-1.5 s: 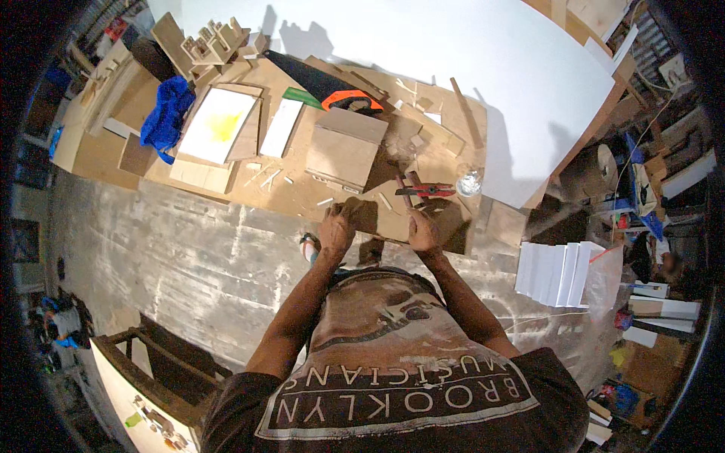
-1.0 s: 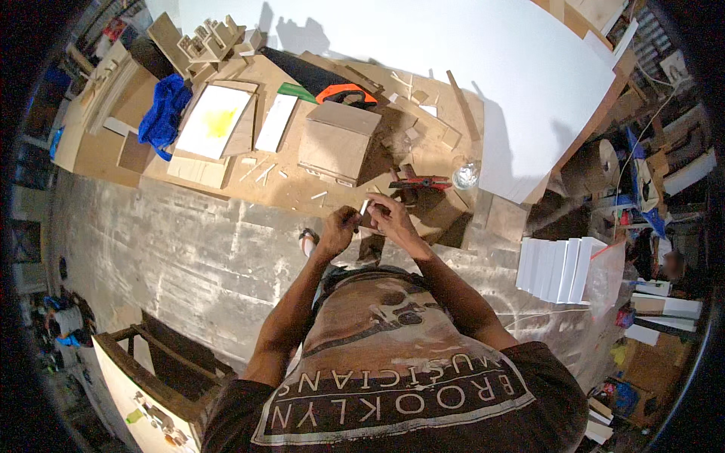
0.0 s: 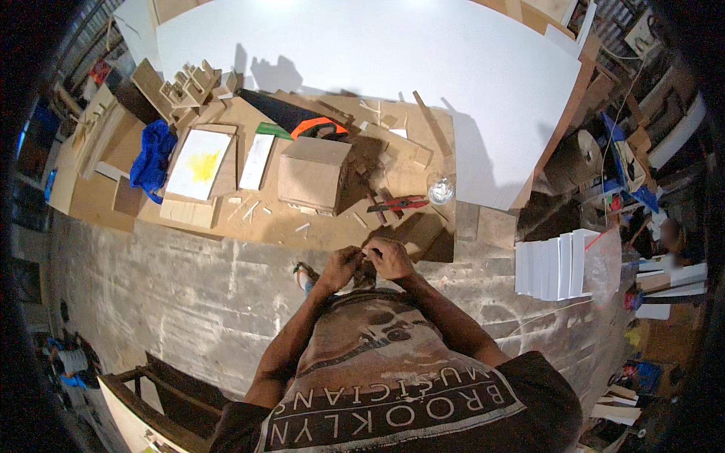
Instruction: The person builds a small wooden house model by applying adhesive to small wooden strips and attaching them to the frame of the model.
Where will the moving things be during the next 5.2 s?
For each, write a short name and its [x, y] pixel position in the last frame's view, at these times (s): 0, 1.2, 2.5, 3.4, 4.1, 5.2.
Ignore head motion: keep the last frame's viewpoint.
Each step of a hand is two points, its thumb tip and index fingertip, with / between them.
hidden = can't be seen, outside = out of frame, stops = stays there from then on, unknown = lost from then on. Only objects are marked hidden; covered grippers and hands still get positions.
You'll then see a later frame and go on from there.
red utility knife: [399, 204] [410, 196] [316, 268] [313, 252] [393, 225] [398, 189]
short pale wooden strip: [364, 251] [298, 253] [296, 275] [291, 259] hidden hidden
left hand: [362, 259]/[362, 255] [300, 260]/[299, 248] [287, 260]/[297, 262] [284, 262]/[287, 260] [276, 222]/[279, 217] [242, 278]/[239, 272]
right hand: [366, 248]/[369, 247] [412, 211]/[414, 199] [304, 271]/[306, 276] [303, 254]/[306, 262] [390, 240]/[403, 232] [395, 127]/[402, 122]

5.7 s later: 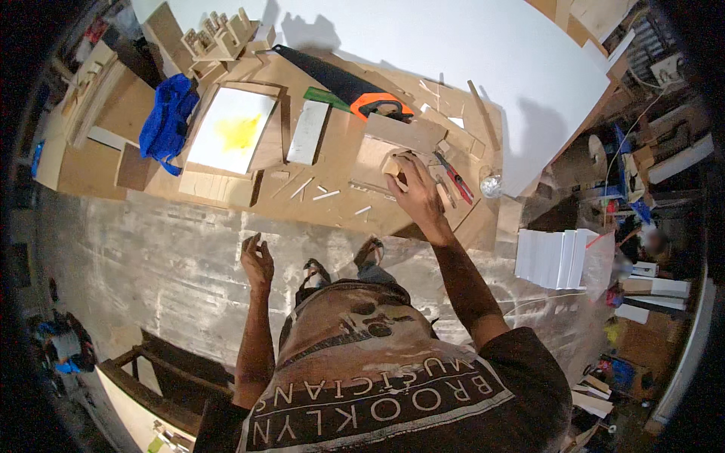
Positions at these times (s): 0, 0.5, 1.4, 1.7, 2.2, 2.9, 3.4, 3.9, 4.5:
small square wooden block: [392, 166] [384, 166] [377, 160] stops
left hand: [263, 244]/[260, 235] [251, 291]/[247, 283] [259, 263]/[255, 253] [271, 260]/[266, 249] [274, 258]/[270, 246] [276, 259]/[272, 247] [276, 258]/[273, 247] [283, 251]/[278, 240] [296, 246]/[291, 237]
right hand: [393, 178]/[398, 157] [386, 177]/[393, 158] [383, 174]/[388, 148] stops

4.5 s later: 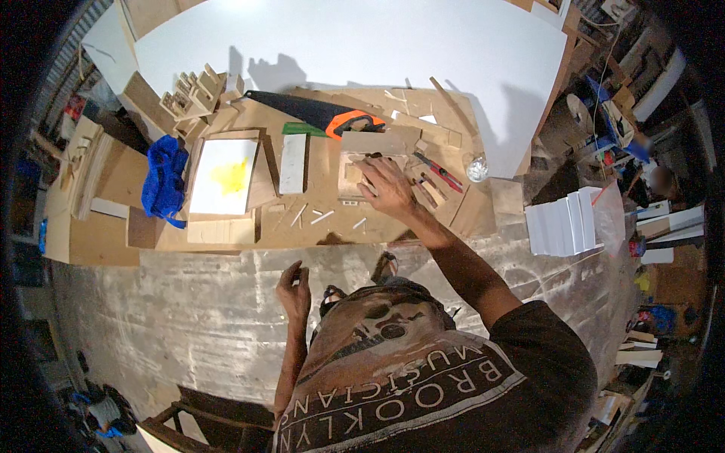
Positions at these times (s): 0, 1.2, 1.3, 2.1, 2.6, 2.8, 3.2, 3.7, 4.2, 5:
small square wooden block: [356, 173] [422, 211] [426, 206] hidden hidden hidden hidden hidden hidden hidden
small clear cup of glue: [477, 170] [475, 173] [477, 173] [463, 176] [468, 175] [469, 175] [471, 174] [467, 174] stops
left hand: [304, 269]/[298, 262] [410, 211]/[423, 209] [414, 205]/[429, 205] [461, 194]/[454, 187] [467, 187]/[451, 171] [464, 189]/[448, 174] [465, 190]/[450, 174] [460, 189]/[447, 171] [447, 188]/[442, 174] [451, 186]/[446, 168]
right hand: [364, 187]/[359, 161] [478, 168]/[477, 161] [478, 169]/[477, 163] [470, 181]/[470, 174] [471, 179]/[471, 175] [468, 173]/[466, 170] [467, 172]/[466, 170] [466, 171]/[463, 169] [473, 164]/[472, 162] [463, 170]/[460, 153]

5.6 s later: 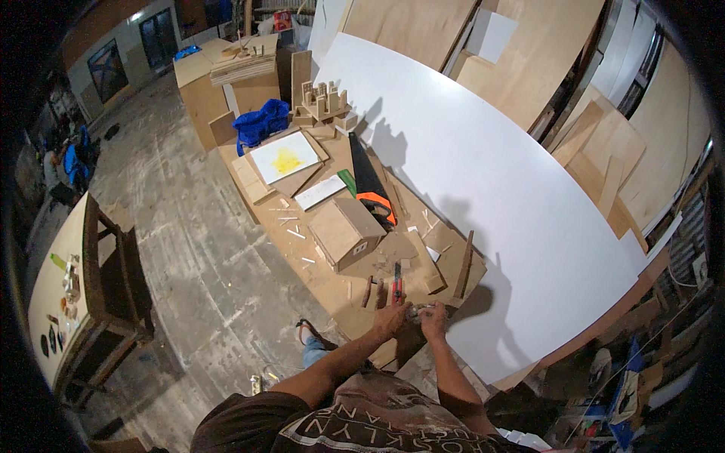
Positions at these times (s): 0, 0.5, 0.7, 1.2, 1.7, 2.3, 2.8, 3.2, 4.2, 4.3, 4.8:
small square wooden block: hidden hidden hidden [376, 283] [376, 288] [383, 297] hidden hidden hidden hidden [400, 302]
thin glue applicator stick: hidden [434, 307] [447, 305] [397, 286] [389, 289] [394, 303] [431, 311] [432, 311] [436, 310] [437, 306] [410, 309]
left hand: [404, 314]/[404, 303] [400, 318]/[398, 301] [390, 309]/[390, 301] [366, 277]/[381, 268] [362, 279]/[382, 275] [370, 287]/[387, 285] [388, 326]/[389, 317] [404, 339]/[408, 307] [412, 337]/[414, 309] [406, 328]/[407, 308] [390, 294]/[403, 293]
right hand: [418, 310]/[421, 309] [443, 305]/[441, 308] [457, 307]/[455, 307] [415, 299]/[414, 292] [403, 298]/[404, 291] [406, 317]/[407, 309] [438, 312]/[439, 308] [422, 311]/[424, 312] [441, 308]/[440, 312] [445, 308]/[442, 312] [424, 314]/[425, 313]

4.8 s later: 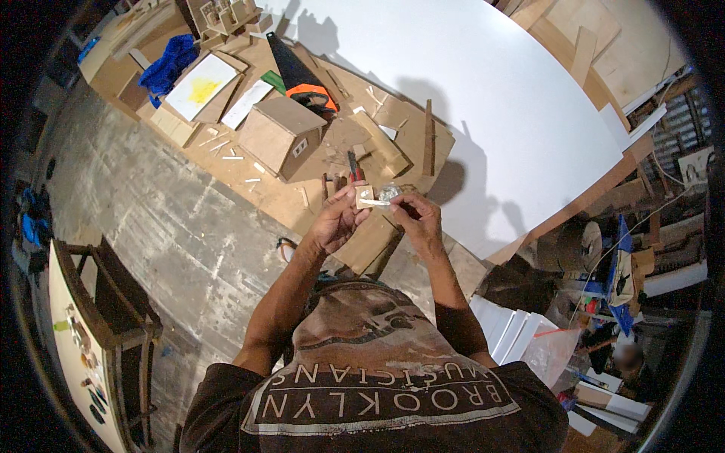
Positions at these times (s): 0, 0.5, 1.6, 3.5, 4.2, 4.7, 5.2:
small square wooden block: [365, 197] [359, 201] [260, 137] [268, 134] stops
left hand: [351, 191]/[365, 186] [343, 194]/[361, 189] [266, 142]/[252, 134] [265, 148]/[262, 134] stops
right hand: [394, 206]/[396, 204] [393, 212]/[394, 206] [400, 183]/[400, 168] [284, 125]/[287, 114] [288, 129]/[288, 115] stops

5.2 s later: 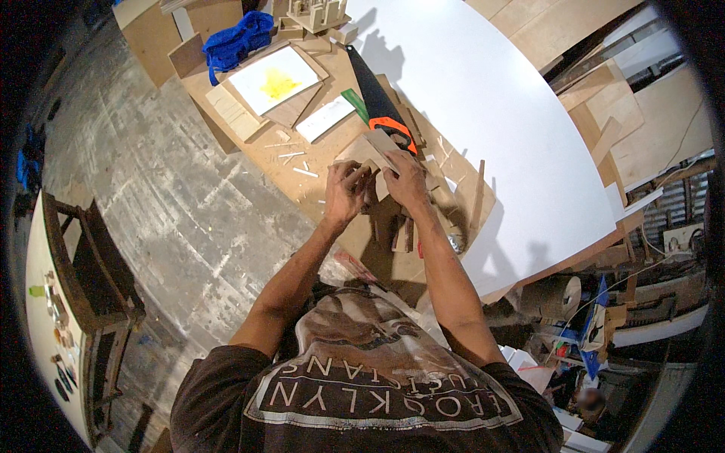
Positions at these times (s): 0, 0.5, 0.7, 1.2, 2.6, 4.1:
left hand: [363, 182]/[366, 167] [362, 184]/[367, 166] [362, 184]/[366, 166] [362, 184]/[367, 167] [275, 223]/[271, 219] [325, 208]/[327, 199]
right hand: [387, 169]/[390, 153] [387, 169]/[390, 154] [387, 169]/[390, 154] [387, 171]/[390, 153] [366, 182]/[378, 163] [380, 282]/[386, 278]

